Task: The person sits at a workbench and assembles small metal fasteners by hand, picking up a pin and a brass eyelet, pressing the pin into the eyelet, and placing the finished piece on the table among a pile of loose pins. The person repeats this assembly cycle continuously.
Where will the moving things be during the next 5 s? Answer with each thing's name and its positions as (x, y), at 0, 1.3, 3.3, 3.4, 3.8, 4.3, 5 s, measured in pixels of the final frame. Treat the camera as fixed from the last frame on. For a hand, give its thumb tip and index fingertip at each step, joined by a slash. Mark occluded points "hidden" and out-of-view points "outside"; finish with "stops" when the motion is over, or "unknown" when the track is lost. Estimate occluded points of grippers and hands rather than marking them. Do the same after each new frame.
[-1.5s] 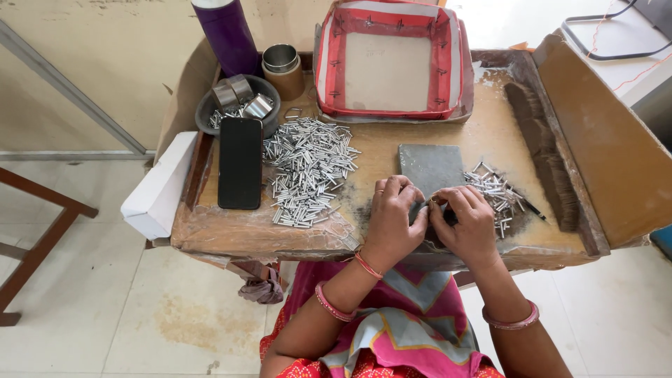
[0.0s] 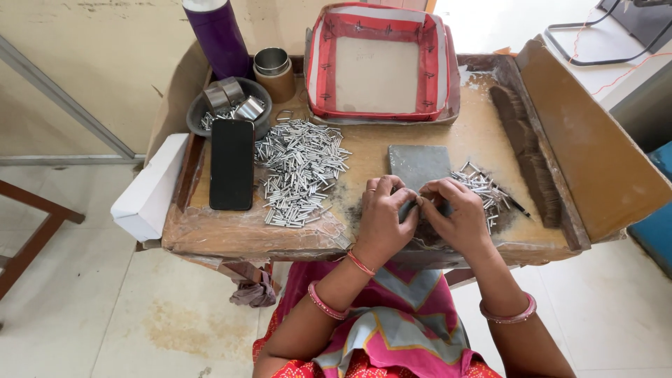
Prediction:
small silver metal pin: (419, 195) (447, 255) (474, 237) (473, 238) (469, 244) (466, 244) (444, 250)
left hand: (416, 208)/(415, 199) (435, 253)/(435, 251) unknown
right hand: (423, 200)/(426, 188) (450, 274)/(461, 249) (479, 231)/(481, 232) (480, 230)/(480, 232) (475, 237)/(478, 239) (473, 234)/(474, 235) (450, 248)/(442, 248)

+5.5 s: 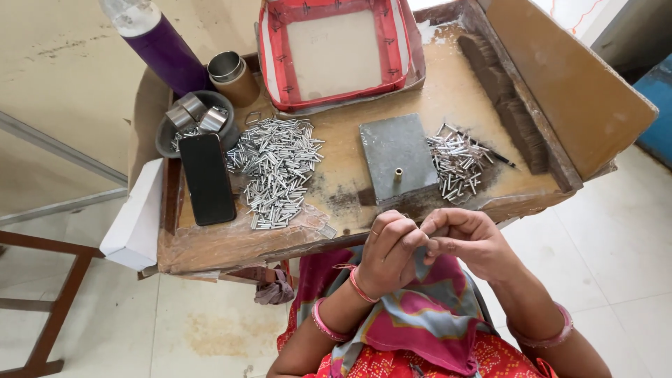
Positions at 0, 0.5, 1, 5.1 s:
left hand: (416, 242)/(424, 231) (420, 241)/(410, 238) (414, 235)/(404, 235) unknown
right hand: (441, 239)/(428, 231) (441, 237)/(436, 232) (428, 235)/(426, 226) unknown

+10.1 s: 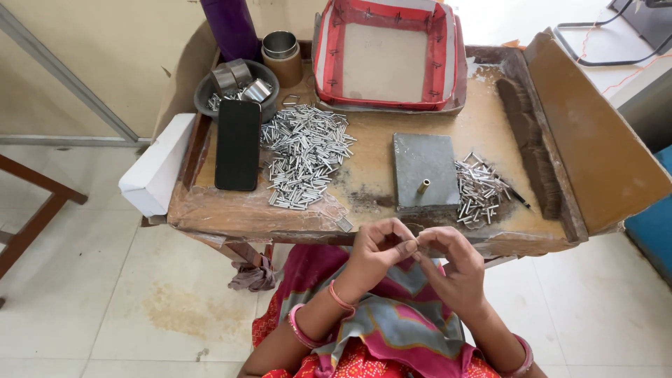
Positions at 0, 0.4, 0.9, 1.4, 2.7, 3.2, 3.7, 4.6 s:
small silver metal pin: (417, 242) (438, 234) (432, 205) (420, 188) (434, 195) (435, 216) (426, 229) (431, 225)
left hand: (413, 243)/(408, 243) (426, 218)/(426, 206) (422, 196)/(414, 189) (419, 199)/(414, 190) (419, 204)/(414, 187) (434, 220)/(428, 219) (369, 192)/(367, 189) (335, 178)/(328, 166)
right hand: (417, 252)/(426, 234) (444, 232)/(443, 226) (441, 209)/(440, 207) (427, 190)/(424, 180) (444, 189)/(442, 188) (441, 226)/(442, 213) (430, 229)/(432, 223) (432, 228)/(434, 224)

